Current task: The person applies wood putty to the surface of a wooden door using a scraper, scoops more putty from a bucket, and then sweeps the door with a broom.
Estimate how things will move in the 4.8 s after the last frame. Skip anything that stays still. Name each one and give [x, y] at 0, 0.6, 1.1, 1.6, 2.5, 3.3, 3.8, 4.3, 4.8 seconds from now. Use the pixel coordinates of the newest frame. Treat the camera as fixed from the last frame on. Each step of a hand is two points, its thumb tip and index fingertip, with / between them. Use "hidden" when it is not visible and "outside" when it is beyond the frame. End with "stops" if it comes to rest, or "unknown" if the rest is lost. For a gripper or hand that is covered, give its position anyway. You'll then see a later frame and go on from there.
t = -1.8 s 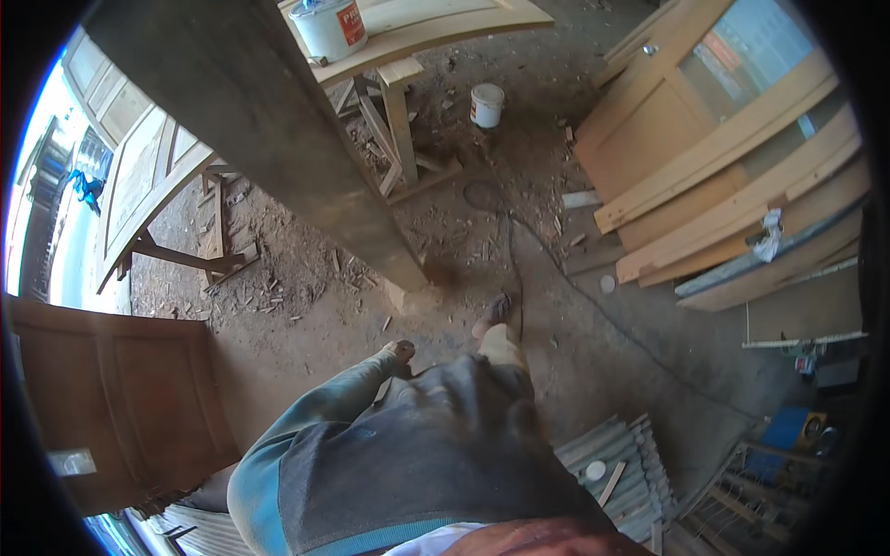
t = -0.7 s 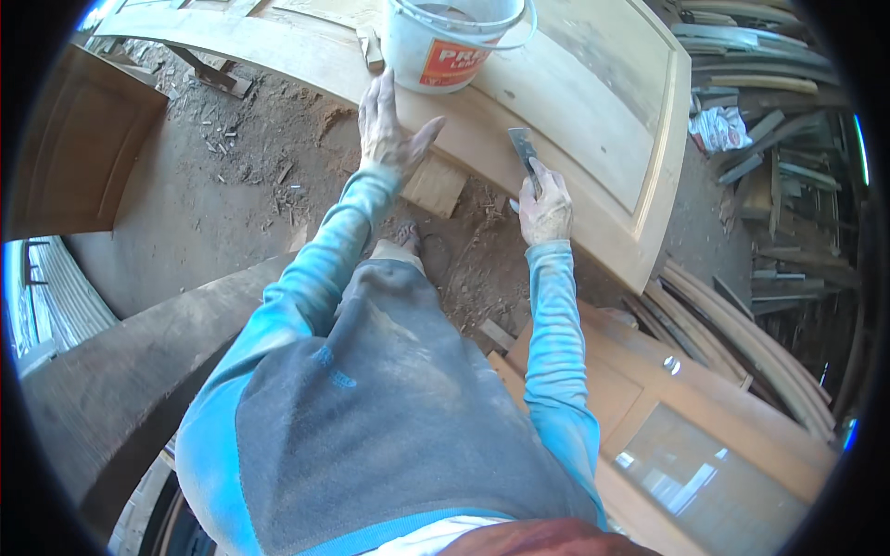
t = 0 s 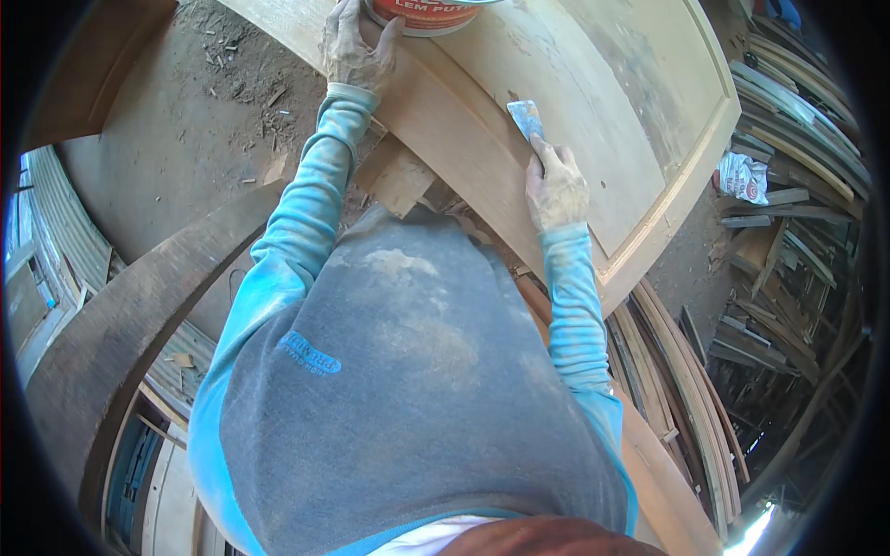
metal putty scraper: [530, 128] [533, 134] [533, 136] [519, 98] [511, 80] [607, 211] [602, 174] [608, 221] [656, 228]
left hand: [404, 24]/outside [398, 25]/[374, 3] [394, 22]/[369, 1] [393, 25]/outside [387, 26]/[366, 6] [362, 20]/[345, 7] [360, 18]/[342, 6] [366, 21]/[350, 9] [356, 21]/[345, 12]
right hand: [536, 159]/[533, 140] [538, 166]/[535, 144] [538, 169]/[535, 146] [524, 132]/[523, 108] [521, 121]/[519, 100] [607, 240]/[610, 224] [603, 205]/[604, 189] [606, 247]/[611, 231] [649, 250]/[663, 238]

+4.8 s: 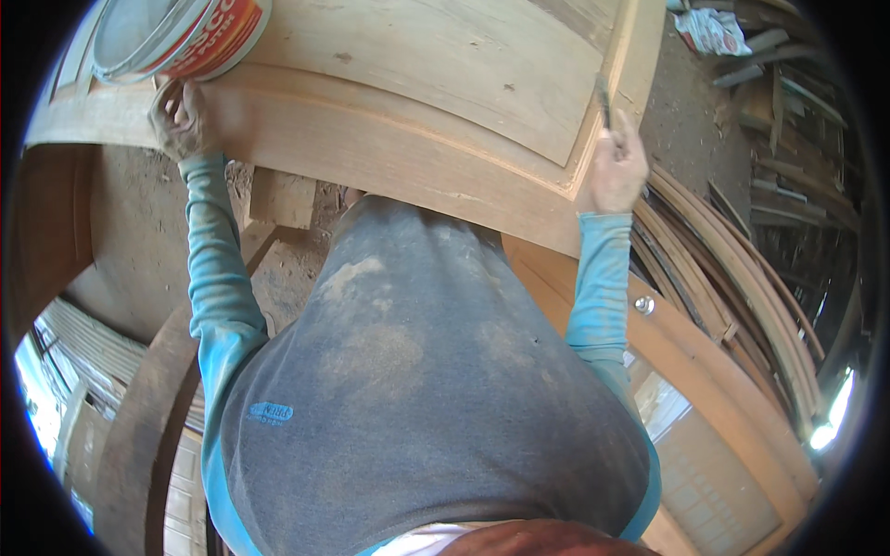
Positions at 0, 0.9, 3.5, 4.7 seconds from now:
metal putty scraper: [605, 106] [495, 212] hidden [178, 146]
white bucket of orange wood putty: hidden [578, 153] [623, 261] [306, 161]
round white bucket lid: hidden [511, 120] [636, 261] [234, 262]
left hand: [188, 82]/[179, 81] [478, 154]/[478, 111] [481, 157]/[485, 132] [250, 308]/[114, 214]
right hand: [606, 134]/[620, 115] [491, 206]/[480, 210] [664, 284]/[656, 269] [224, 225]/[215, 181]

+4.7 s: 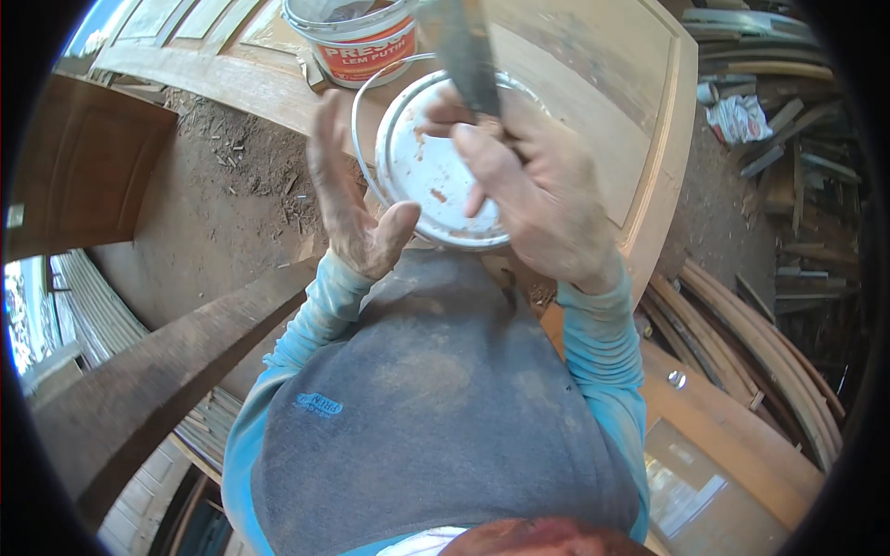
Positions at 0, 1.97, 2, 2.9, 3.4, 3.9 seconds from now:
metal putty scraper: [469, 69] [602, 174] [604, 173] [502, 155] [455, 150] [521, 132]
round white bucket lid: [456, 160] [304, 78] [291, 88] [275, 109] [273, 96] [269, 96]
left hand: [429, 217]/[324, 104] [265, 168]/[271, 119] [241, 169]/[251, 124] [253, 139]/[236, 143] [248, 139]/[239, 143] [280, 147]/[269, 123]
right hand: [490, 118]/[461, 108] [595, 213]/[578, 193] [602, 214]/[586, 192] [446, 163]/[446, 160] [463, 152]/[455, 147] [568, 157]/[546, 145]

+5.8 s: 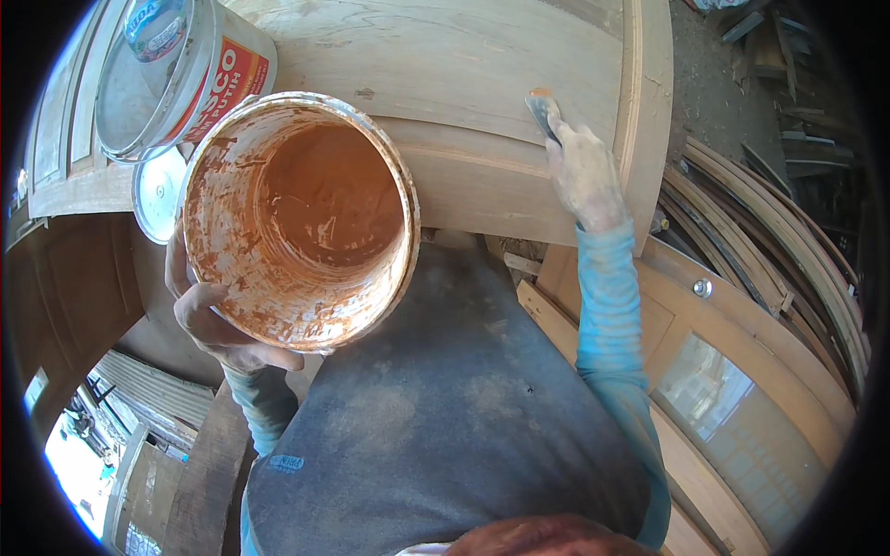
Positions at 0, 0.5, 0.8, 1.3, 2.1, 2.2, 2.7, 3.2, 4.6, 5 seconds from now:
metal putty scraper: [544, 114] [536, 130] [537, 112] [545, 133] [368, 114] [376, 127] [383, 129] [389, 125] [548, 6] outside
white bucket of orange wood putty: [306, 217] [303, 221] [304, 222] [300, 223] [244, 262] [244, 263] [245, 263] [245, 263] [244, 230] [278, 223]
left hand: [309, 368]/[210, 276] [313, 367]/[205, 266] [319, 366]/[208, 260] [332, 359]/[213, 280] [295, 377]/[190, 323] [294, 381]/[190, 322] [287, 381]/[186, 321] [288, 381]/[187, 319] [284, 369]/[192, 310] [237, 345]/[202, 310]
right hand: [557, 145]/[557, 119] [545, 161]/[547, 131] [550, 144]/[549, 114] [558, 159]/[554, 132] [378, 145]/[384, 99] [382, 143]/[386, 100] [391, 139]/[387, 102] [396, 138]/[390, 100] [559, 20]/[546, 8] outside

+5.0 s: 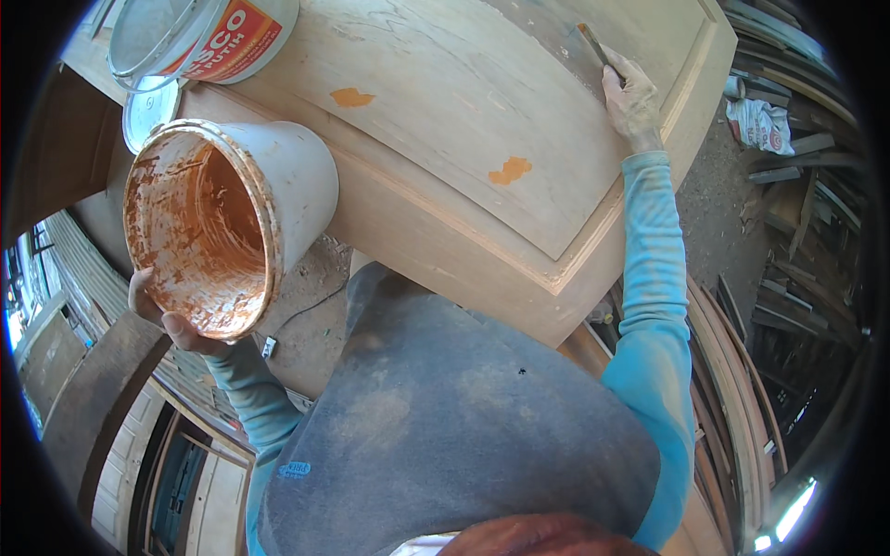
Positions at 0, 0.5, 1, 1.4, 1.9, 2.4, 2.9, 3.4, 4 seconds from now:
metal putty scraper: [598, 50] [585, 43] [575, 52] [578, 64] [583, 67] [547, 196] [535, 217] [525, 222] [506, 247]
left hand: [166, 315]/[146, 264] [165, 321]/[142, 269] [161, 325]/[142, 264] [166, 334]/[142, 267] [163, 331]/[142, 269] [163, 317]/[151, 252] [172, 322]/[159, 245] [175, 330]/[155, 247] [174, 314]/[157, 247]
right hand: [609, 70]/[603, 46] [614, 69]/[598, 47] [604, 83]/[586, 56] [602, 82]/[583, 52] [609, 95]/[599, 67] [549, 225]/[556, 195] [535, 245]/[544, 220] [522, 249]/[535, 225] [498, 275]/[512, 243]

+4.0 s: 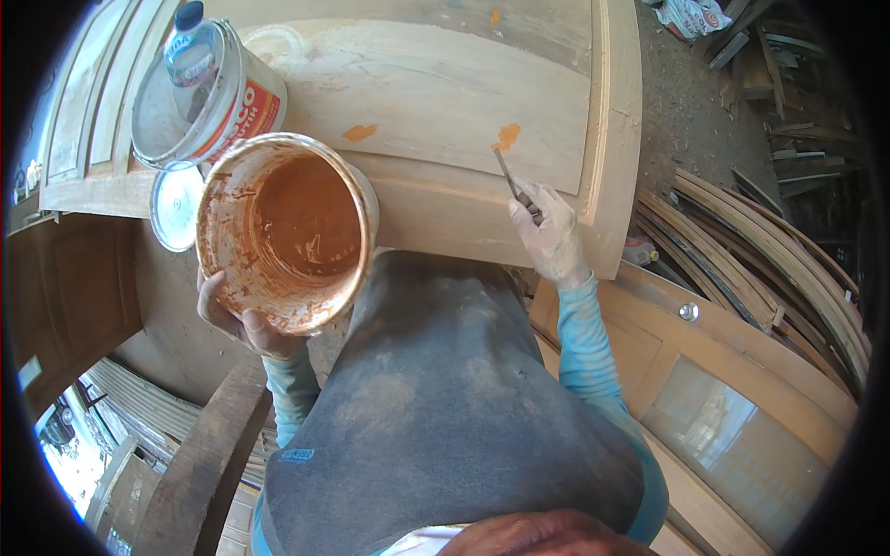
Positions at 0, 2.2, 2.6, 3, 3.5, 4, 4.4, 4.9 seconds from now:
metal putty scraper: [512, 182] [504, 180] [520, 171] [476, 168] [566, 154] [480, 120] stops
white bucket of orange wood putty: [289, 229] [366, 180] [355, 188] stops
round white bucket lid: [177, 206] [177, 206] [177, 206] [193, 184] [172, 209] [334, 197] [334, 200] [362, 160]
left hand: [246, 312]/[220, 268] [313, 249]/[274, 198] [233, 215]/[199, 203] [189, 208]/[191, 215] [185, 272]/[165, 271] [346, 268]/[324, 234] [348, 275]/[278, 222] [265, 176]/[264, 141]
right hand: [516, 207]/[515, 178] [494, 189]/[493, 154] [507, 194]/[503, 146] [499, 195]/[503, 151] [566, 166]/[540, 150] [457, 143]/[445, 118] [454, 149]/[448, 124] [461, 142]/[452, 120]

